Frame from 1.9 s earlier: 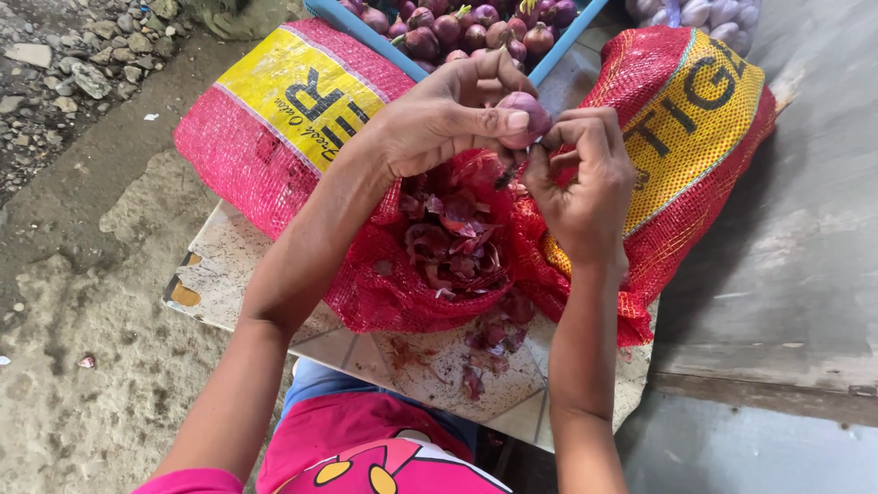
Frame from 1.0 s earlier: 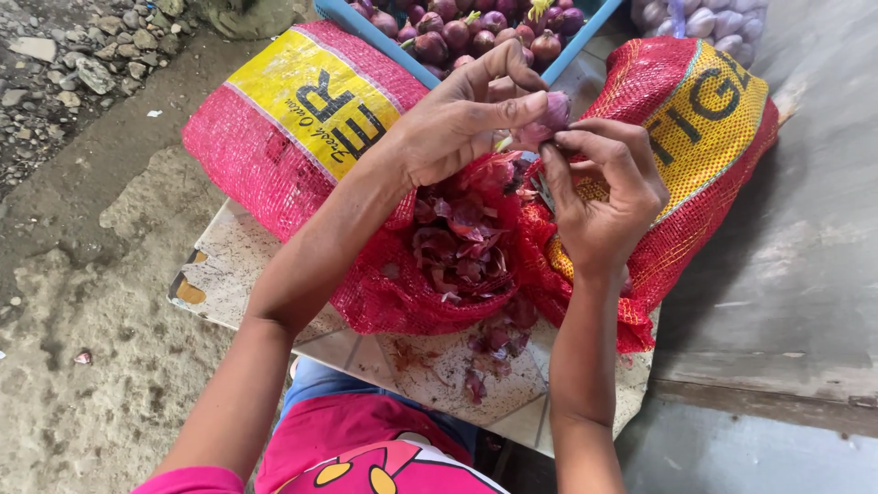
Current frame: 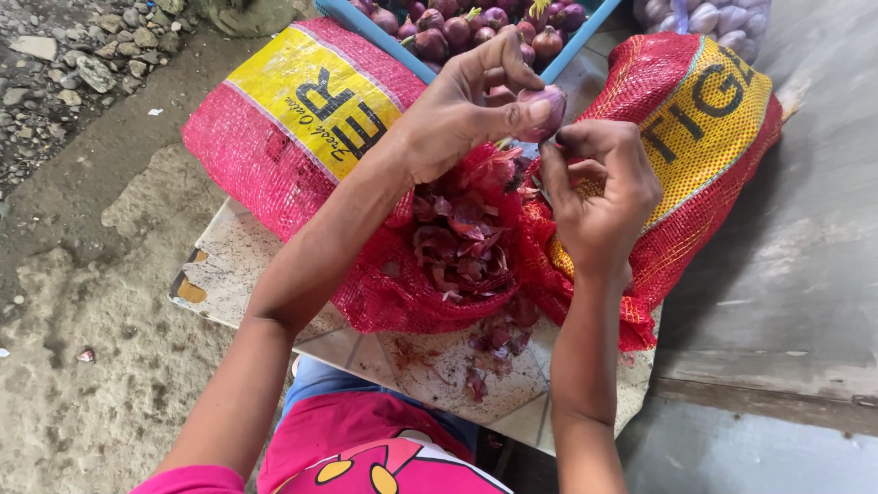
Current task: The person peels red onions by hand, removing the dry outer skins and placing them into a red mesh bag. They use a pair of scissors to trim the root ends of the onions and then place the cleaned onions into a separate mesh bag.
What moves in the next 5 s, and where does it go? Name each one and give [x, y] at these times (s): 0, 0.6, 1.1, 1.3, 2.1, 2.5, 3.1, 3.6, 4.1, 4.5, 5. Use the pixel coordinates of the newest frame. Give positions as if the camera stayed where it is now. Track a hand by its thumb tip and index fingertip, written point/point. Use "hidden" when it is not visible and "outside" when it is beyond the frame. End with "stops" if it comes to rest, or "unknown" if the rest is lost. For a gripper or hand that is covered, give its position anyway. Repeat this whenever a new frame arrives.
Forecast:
small red onion with green sprout: [539, 113] [545, 116] [545, 117] [547, 119] [548, 121] [545, 126] [536, 123] [527, 115] [545, 129] [549, 132] [517, 73]
pale pink onion skin piece: hidden hidden hidden hidden hidden hidden [543, 152] [560, 161] [578, 175] [614, 159] [467, 206]
left hand: [551, 109]/[525, 93] [549, 99]/[536, 87] [546, 95]/[559, 92] [548, 103]/[556, 100] [550, 97]/[543, 103] [545, 83]/[542, 102] [542, 138]/[559, 107] [539, 73]/[529, 110] [559, 94]/[565, 123] [560, 90]/[552, 128] [537, 80]/[528, 70]
right hand: [552, 139]/[567, 136] [558, 154]/[567, 155] [529, 148]/[572, 108] [547, 141]/[556, 139] [556, 143]/[557, 145] [555, 154]/[559, 153] [566, 153]/[570, 155] [598, 168]/[610, 168] [547, 154]/[565, 136] [571, 143]/[581, 135] [469, 230]/[469, 154]

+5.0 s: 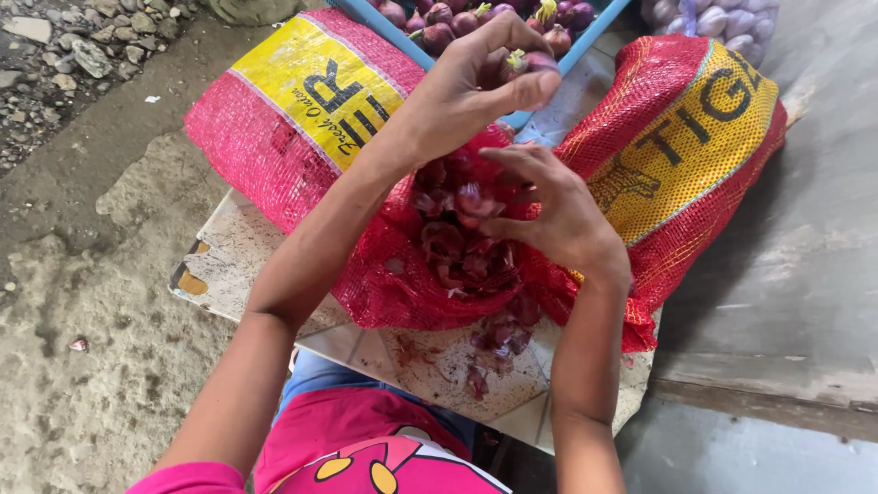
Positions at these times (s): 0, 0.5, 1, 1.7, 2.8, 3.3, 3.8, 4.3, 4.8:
small red onion with green sprout: [532, 71] [549, 167] hidden hidden hidden hidden hidden hidden hidden
large red onion: [630, 282] [630, 282] [630, 282] hidden hidden [636, 224] [554, 68] [466, 58] [418, 22]
red-handled scissors: [576, 218] [576, 218] [576, 218] [574, 218] [646, 262] [681, 207] [683, 142] [484, 130] [453, 104]
left hand: [554, 79]/[543, 69] [551, 134]/[545, 105] [563, 114]/[549, 92] [562, 129]/[546, 121] [578, 240]/[598, 209] [574, 234]/[611, 161] [536, 74]/[556, 44] [440, 22]/[478, 86] outside/[435, 63]
right hand: [476, 229]/[479, 152] [519, 194]/[531, 146] [657, 47]/[685, 29] [576, 242]/[578, 229] [598, 273]/[646, 265] [616, 225]/[643, 203] [595, 136]/[625, 99] [479, 148]/[531, 76] [487, 152]/[493, 125]

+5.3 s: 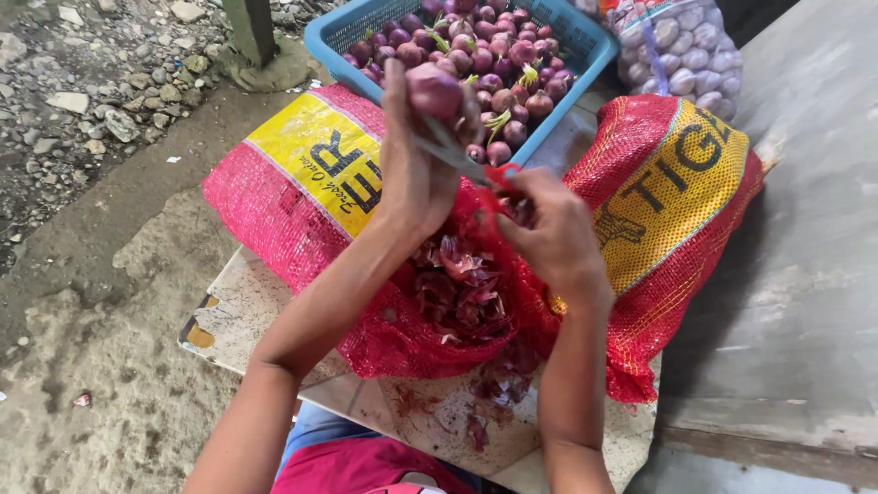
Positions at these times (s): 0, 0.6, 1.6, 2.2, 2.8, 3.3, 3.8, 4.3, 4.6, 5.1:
large red onion: [432, 93] [475, 132] [495, 151] [513, 129] [518, 138] [520, 140] [507, 133] [506, 143] [508, 152] [519, 187]
red-handled scissors: [476, 174] [521, 160] [540, 169] [558, 161] [561, 169] [558, 170] [572, 160] [610, 255] [561, 283] hidden
left hand: [390, 68]/[453, 80] [471, 94]/[490, 116] [493, 105]/[528, 100] [500, 118]/[535, 100] [509, 156]/[526, 103] [509, 178]/[515, 113] [509, 175]/[511, 99] [490, 130]/[539, 122] [491, 111]/[544, 153] [536, 147]/[504, 187]
right hand: [475, 217]/[494, 188] [499, 209]/[530, 167] [544, 168]/[582, 194] [530, 178]/[590, 180] [540, 169]/[575, 208] [527, 172]/[576, 199] [539, 173]/[582, 197] [610, 280]/[619, 249] [618, 258]/[627, 226] [530, 203]/[543, 173]

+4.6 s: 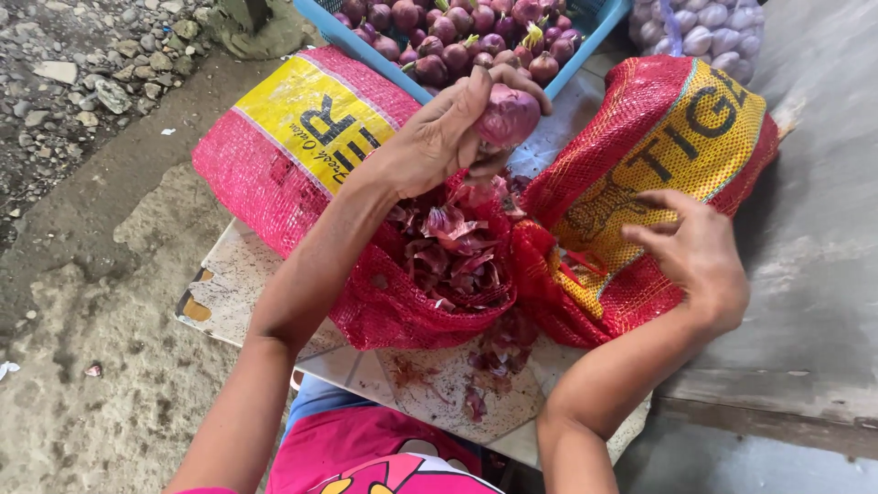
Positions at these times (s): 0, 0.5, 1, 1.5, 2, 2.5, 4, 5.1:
large red onion: [506, 117] [519, 156] [511, 167] [511, 150] [503, 140] [507, 143] [512, 149] [517, 156]
left hand: [487, 68]/[546, 117] [538, 111]/[502, 156] [536, 120]/[516, 168] [532, 104]/[512, 145] [524, 92]/[515, 137] [529, 100]/[515, 138] [529, 115]/[536, 123] [535, 142]/[539, 136]
right hand: [622, 232]/[633, 198] [530, 173]/[545, 140] [526, 168]/[535, 149] [525, 160]/[528, 157] [518, 155]/[522, 154] [530, 153]/[531, 152] [540, 158]/[546, 159] [539, 175]/[544, 140]

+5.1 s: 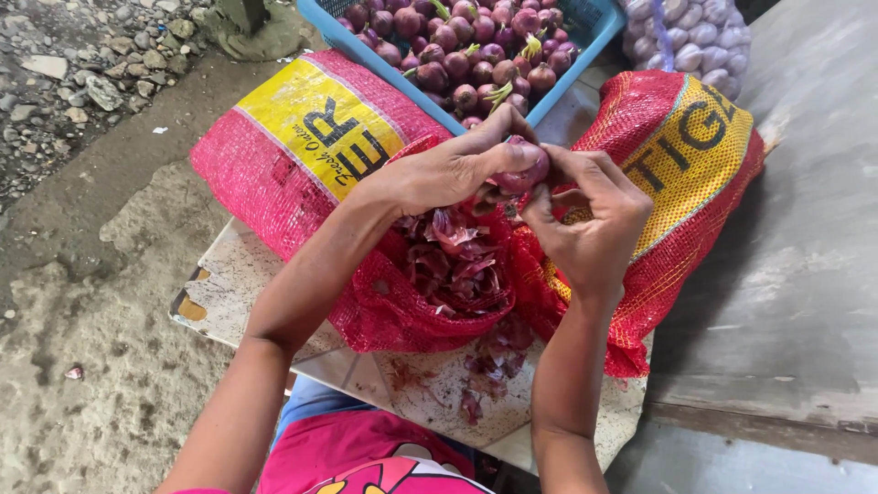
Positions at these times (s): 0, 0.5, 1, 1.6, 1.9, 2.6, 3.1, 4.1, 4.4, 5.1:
large red onion: [520, 165] [536, 148] [535, 149] [532, 172] [529, 162] [548, 168] [544, 165] [535, 169] stops
left hand: [538, 151]/[541, 146] [541, 138]/[550, 137] [537, 168]/[557, 131] [507, 156]/[561, 145] [513, 170]/[567, 137] [538, 197]/[570, 140] [531, 198]/[568, 140] [518, 188]/[563, 136] [521, 189]/[548, 158] [522, 183]/[551, 155]
right hand: [541, 184]/[547, 150] [549, 164]/[568, 143] [572, 161]/[572, 155] [610, 163]/[615, 154] [573, 176]/[576, 168] [561, 194]/[571, 154] [574, 184]/[563, 158] [568, 179]/[576, 151] [561, 189]/[568, 162] [568, 175]/[572, 172]

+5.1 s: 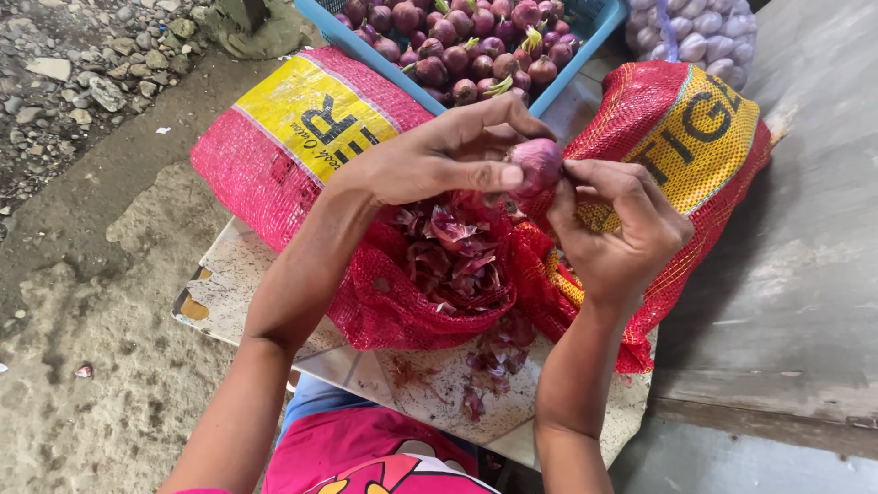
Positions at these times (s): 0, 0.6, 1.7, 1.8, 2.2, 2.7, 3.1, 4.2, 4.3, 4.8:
large red onion: [535, 167] [538, 167] [546, 155] [545, 151] [535, 143] [526, 162] [521, 122] [525, 127] [526, 127] [527, 136]
dark red onion skin piece: hidden hidden [587, 182] [584, 183] [591, 191] [588, 196] [532, 211] [467, 210] stops
left hand: [519, 177]/[548, 148] [520, 189]/[567, 145] [523, 156]/[545, 134] [521, 155]/[552, 116] [517, 133]/[556, 115] [526, 156]/[554, 136] [514, 101]/[551, 82] [516, 109]/[544, 114] [516, 110]/[547, 113] [520, 111]/[545, 124]
right hand: [566, 168]/[570, 165] [576, 178]/[587, 177] [515, 179]/[577, 137] [517, 177]/[573, 133] [552, 171]/[574, 154] [543, 181]/[558, 175] [504, 224]/[504, 205] [557, 175]/[572, 169] [539, 172]/[559, 173] [529, 163]/[545, 162]

